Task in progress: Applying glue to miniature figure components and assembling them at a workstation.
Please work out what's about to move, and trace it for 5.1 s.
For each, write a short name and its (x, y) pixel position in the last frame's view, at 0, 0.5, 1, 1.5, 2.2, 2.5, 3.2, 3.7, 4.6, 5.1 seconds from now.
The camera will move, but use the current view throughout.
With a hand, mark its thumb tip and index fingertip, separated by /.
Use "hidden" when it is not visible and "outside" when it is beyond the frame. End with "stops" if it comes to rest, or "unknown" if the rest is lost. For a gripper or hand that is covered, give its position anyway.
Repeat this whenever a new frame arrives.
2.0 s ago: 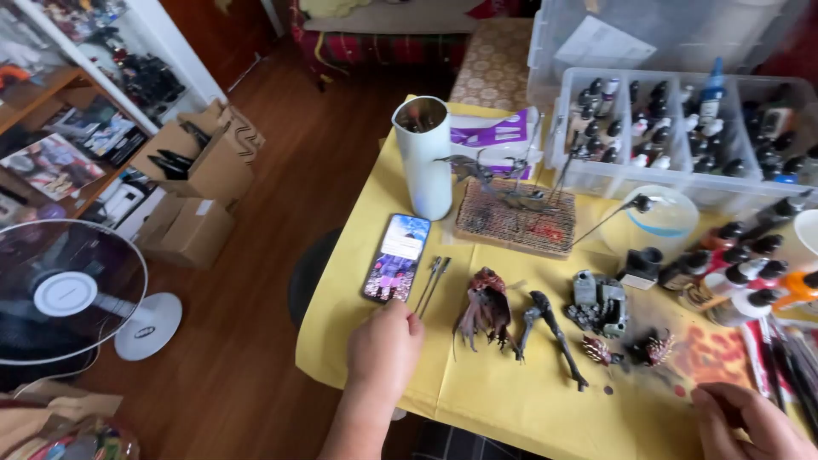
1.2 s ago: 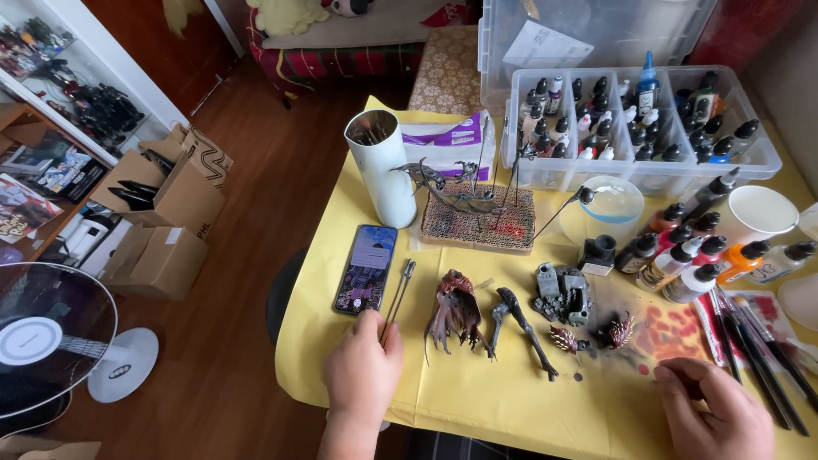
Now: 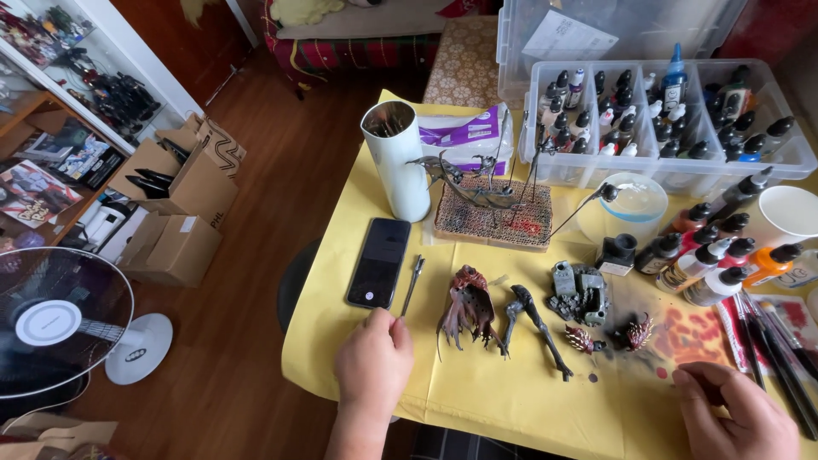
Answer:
left hand: (396, 323)/(390, 337) (398, 327)/(393, 337) (393, 337)/(393, 346) (394, 334)/(389, 341) (401, 341)/(402, 323) (402, 342)/(404, 325) (394, 338)/(392, 347) (393, 334)/(386, 345) (389, 351)/(386, 361) (391, 329)/(387, 338)

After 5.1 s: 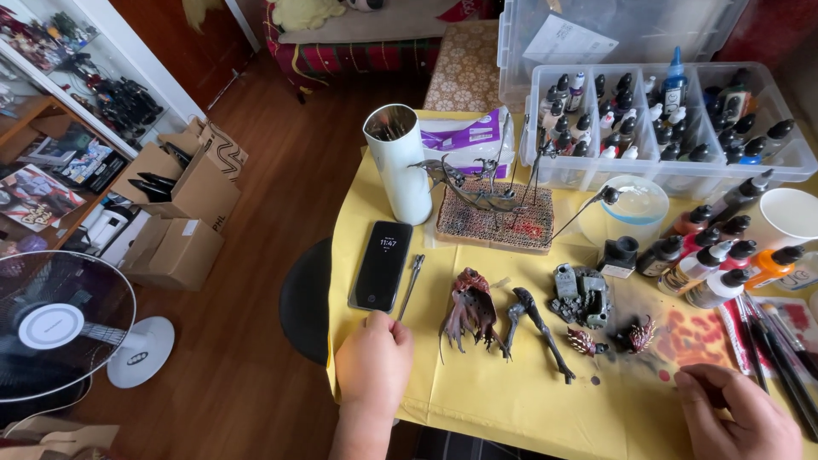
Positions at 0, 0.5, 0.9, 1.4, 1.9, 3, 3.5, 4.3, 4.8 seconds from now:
left hand: (394, 330)/(390, 340) (391, 324)/(391, 331) (386, 333)/(389, 338) (385, 342)/(392, 339) (389, 344)/(391, 351) (391, 342)/(399, 331) (393, 339)/(400, 332) (350, 335)/(334, 287) (346, 362)/(324, 323)

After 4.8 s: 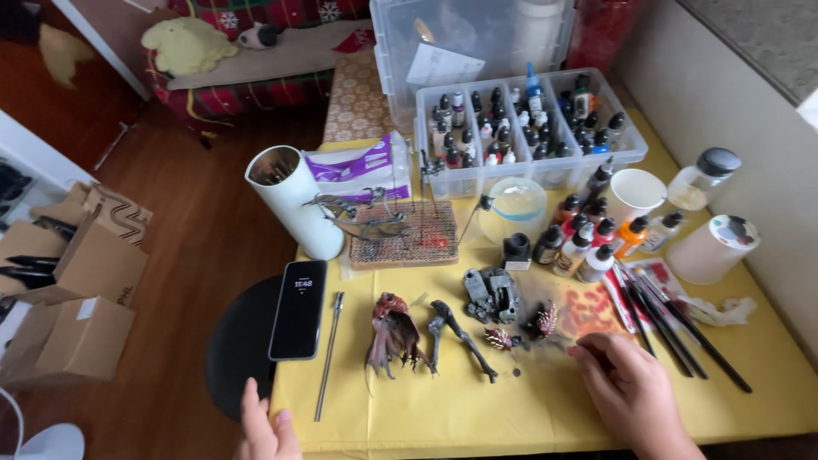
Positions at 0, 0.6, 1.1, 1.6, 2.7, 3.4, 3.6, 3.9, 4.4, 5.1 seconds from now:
left hand: (281, 418)/(249, 382) (274, 384)/(246, 337) (281, 343)/(261, 325) (319, 352)/(264, 320) (326, 356)/(272, 323) (313, 352)/(293, 338) (335, 381)/(325, 382) (331, 392)/(330, 405) (332, 378)/(332, 394) (340, 366)/(344, 380)

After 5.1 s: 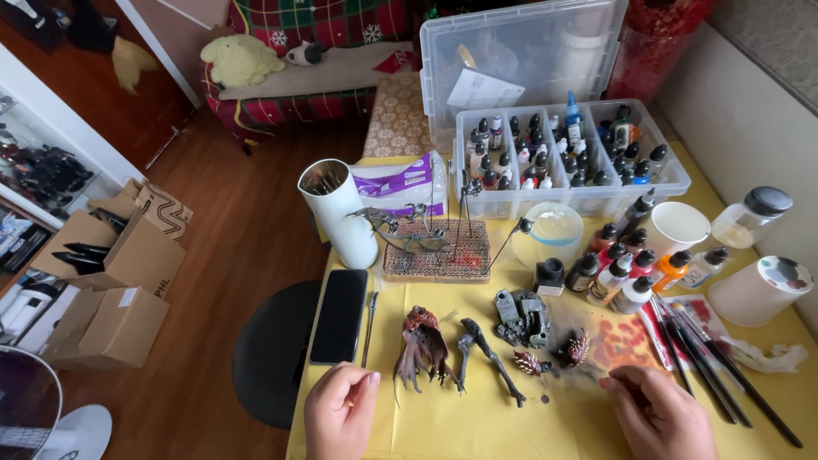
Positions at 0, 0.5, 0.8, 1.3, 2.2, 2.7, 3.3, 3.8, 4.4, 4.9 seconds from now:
right hand: (606, 386)/(612, 385) (606, 386)/(612, 385) (607, 387)/(611, 387) (608, 387)/(613, 382) (611, 385)/(612, 383) (640, 396)/(640, 412) outside unknown

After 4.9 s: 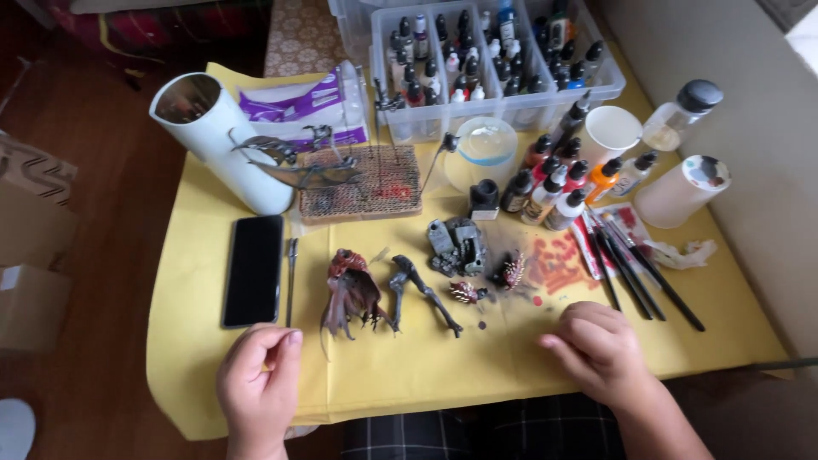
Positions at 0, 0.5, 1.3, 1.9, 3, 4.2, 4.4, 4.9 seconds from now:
right hand: (542, 340)/(562, 345) (525, 331)/(544, 336) (524, 332)/(540, 334) (523, 331)/(540, 333) (524, 330)/(544, 335) stops

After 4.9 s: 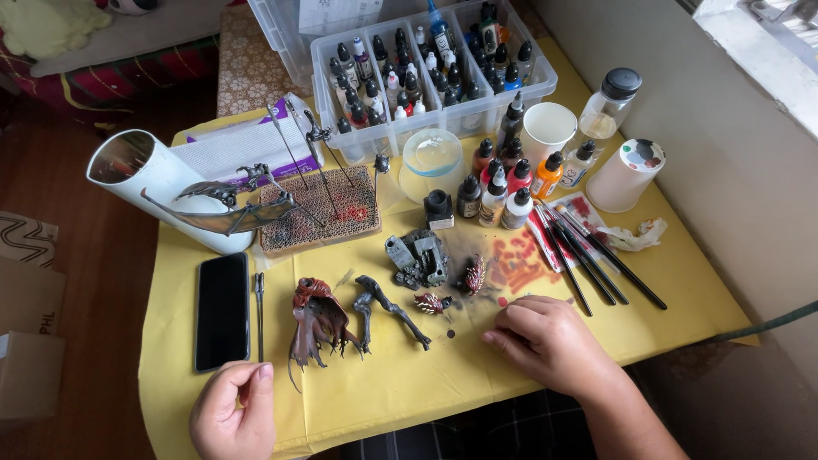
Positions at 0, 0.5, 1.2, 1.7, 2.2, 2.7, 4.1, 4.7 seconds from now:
larger spiky red miniature piece: (473, 275) (473, 275) (473, 275) (474, 277) (493, 287) (487, 305) (411, 370) (410, 368)
left hand: (262, 367)/(268, 379) (262, 366)/(267, 378) (260, 366)/(267, 377) (258, 372)/(263, 385) (254, 377)/(259, 394) (260, 377)/(266, 386) (392, 387)/(380, 383) (393, 385)/(384, 385)
right hand: (486, 333)/(509, 336) (486, 333)/(507, 336) (490, 324)/(504, 326) (475, 296)/(467, 258) (485, 310)/(492, 280) (485, 330)/(493, 297) (417, 406)/(419, 364) (417, 398)/(410, 361)

